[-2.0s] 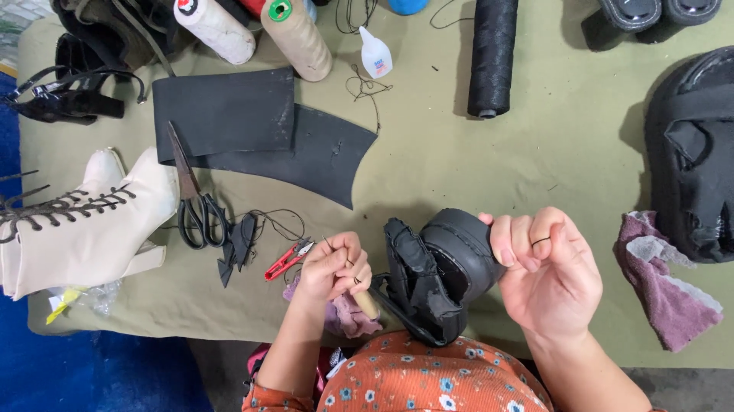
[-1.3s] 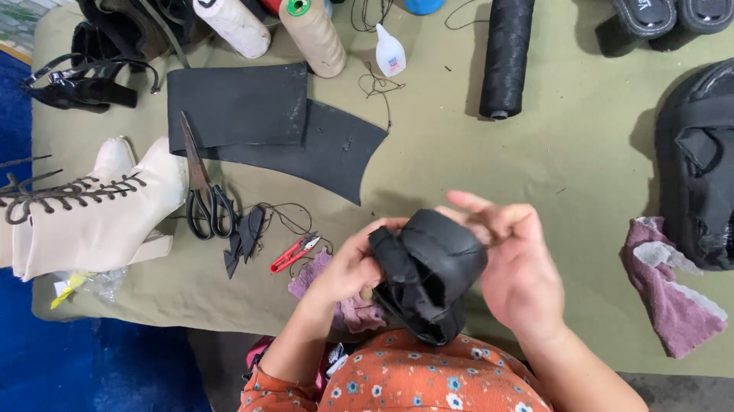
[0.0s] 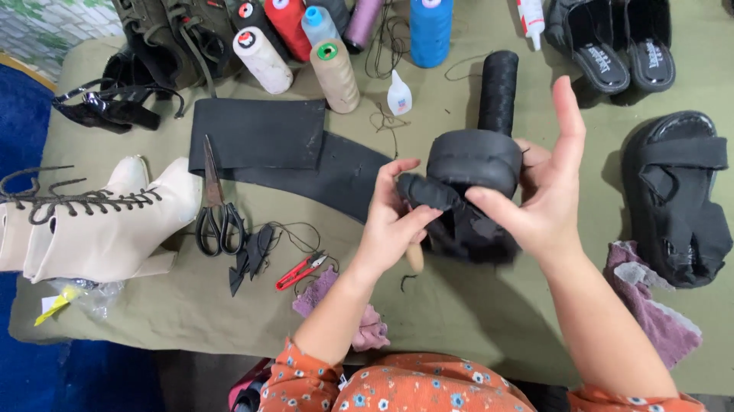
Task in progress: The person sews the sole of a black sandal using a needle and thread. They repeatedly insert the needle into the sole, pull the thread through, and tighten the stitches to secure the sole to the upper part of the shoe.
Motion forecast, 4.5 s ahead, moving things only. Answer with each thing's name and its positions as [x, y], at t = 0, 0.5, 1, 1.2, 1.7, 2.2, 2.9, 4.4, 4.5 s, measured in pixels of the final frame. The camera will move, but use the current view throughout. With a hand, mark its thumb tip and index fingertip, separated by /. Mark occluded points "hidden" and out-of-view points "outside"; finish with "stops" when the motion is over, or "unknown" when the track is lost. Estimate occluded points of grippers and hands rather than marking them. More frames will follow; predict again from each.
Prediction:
black platform sandal: [468, 200] [447, 254] [454, 254] [454, 254] [463, 247] [465, 258] [452, 261] [447, 241] [448, 239]
wooden-handled sewing awl: [412, 250] [330, 228] [389, 323] [435, 327] [476, 264] [462, 233] [416, 215] [440, 216] [441, 215]
black sewing thread: hidden [528, 201] [528, 201] [528, 201] [518, 191] [530, 178] stops
left hand: [435, 210]/[418, 170] [316, 199]/[306, 170] [390, 283]/[397, 251] [445, 342]/[468, 319] [486, 264]/[499, 254] [467, 243]/[456, 238] [433, 221]/[433, 217] [442, 220]/[450, 200] [442, 218]/[451, 199]
right hand: [472, 191]/[559, 93] [489, 198]/[495, 197] [579, 200]/[574, 194] [524, 217]/[517, 207] [537, 186]/[528, 161] [613, 196]/[608, 175] [459, 248]/[463, 232] [450, 247]/[454, 221] [450, 248]/[454, 222]

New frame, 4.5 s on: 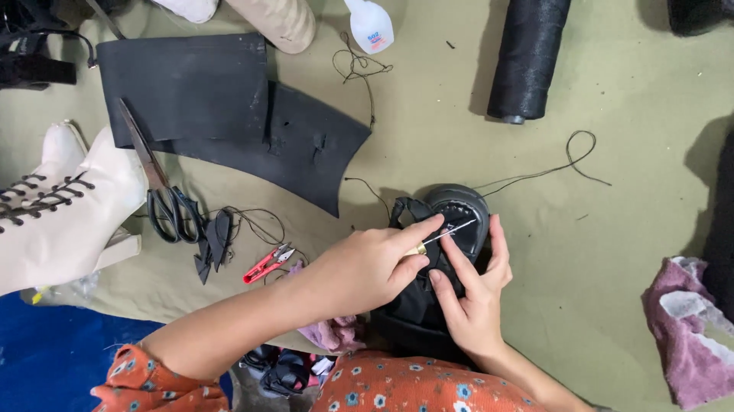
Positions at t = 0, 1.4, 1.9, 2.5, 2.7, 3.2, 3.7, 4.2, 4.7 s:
black platform sandal: [434, 265] [436, 260] [437, 261] [452, 259] [455, 262] [459, 258] stops
wooden-handled sewing awl: [420, 247] [422, 239] [420, 238] [444, 236] [449, 233] [453, 230] [454, 227] [459, 229] [463, 223]
left hand: [419, 258]/[439, 217] [421, 245]/[441, 211] [426, 250]/[409, 239] [421, 260]/[411, 238] [424, 259]/[414, 237] [423, 268]/[418, 232] [429, 263]/[422, 230] [426, 264]/[433, 255] [435, 262]/[435, 236]

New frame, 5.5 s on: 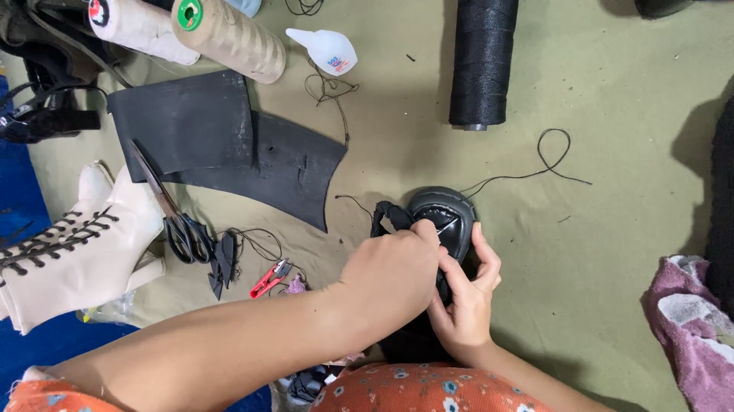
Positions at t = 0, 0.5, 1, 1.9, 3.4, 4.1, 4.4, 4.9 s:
black platform sandal: [440, 265] [440, 276] [388, 349] [320, 409] outside outside [342, 407] [383, 348]
wooden-handled sewing awl: [439, 233] [399, 277] [347, 334] [292, 383] [291, 392] [301, 385] [302, 393] [324, 362]
black sewing thread: [544, 171] [544, 171] [474, 239] [445, 290] [392, 316] [383, 310] [383, 323] [394, 294]
left hand: [427, 254]/[415, 251] [451, 241]/[433, 243] [360, 357]/[354, 320] [299, 403]/[298, 376] [309, 410]/[277, 403] [317, 403]/outside outside [328, 380]/[311, 337]
right hand: [428, 280]/[435, 248] [426, 284]/[434, 264] [506, 337]/[548, 309] outside [385, 361]/[350, 356] [387, 385]/[383, 317] [357, 378]/[377, 332] [375, 327]/[400, 298]

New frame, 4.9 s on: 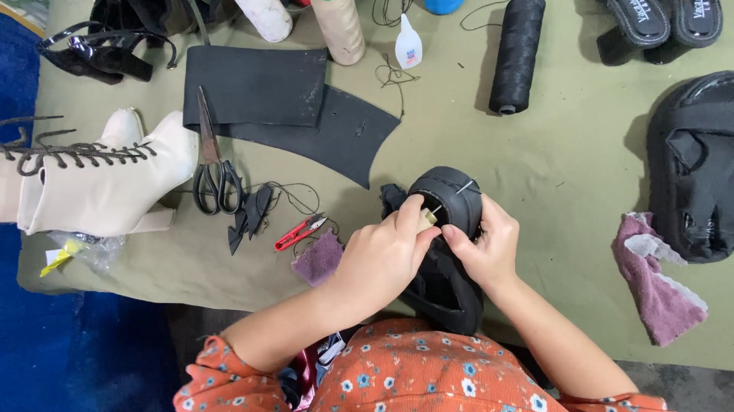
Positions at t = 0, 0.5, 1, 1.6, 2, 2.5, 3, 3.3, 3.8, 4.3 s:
wooden-handled sewing awl: [425, 220] [426, 231] [423, 240] [424, 236] [432, 229] [427, 238] [425, 248] [426, 252] [437, 230] [436, 230]
black sewing thread: [463, 189] [463, 189] [476, 203] [480, 203] [468, 198] [470, 198] [465, 203] [468, 209] [466, 201] [464, 203]
left hand: [429, 232]/[416, 201] [431, 245]/[429, 209] [423, 251]/[433, 213] [427, 248]/[437, 208] [428, 247]/[433, 204] [434, 247]/[439, 206] [423, 257]/[434, 217] [421, 259]/[439, 221] [429, 244]/[443, 213] [418, 251]/[435, 208]
right hand: [442, 227]/[458, 212] [447, 231]/[462, 218] [453, 235]/[465, 222] [456, 233]/[466, 221] [450, 230]/[460, 214] [454, 228]/[466, 210] [452, 236]/[465, 216] [453, 239]/[467, 215] [451, 231]/[465, 212] [451, 232]/[464, 210]

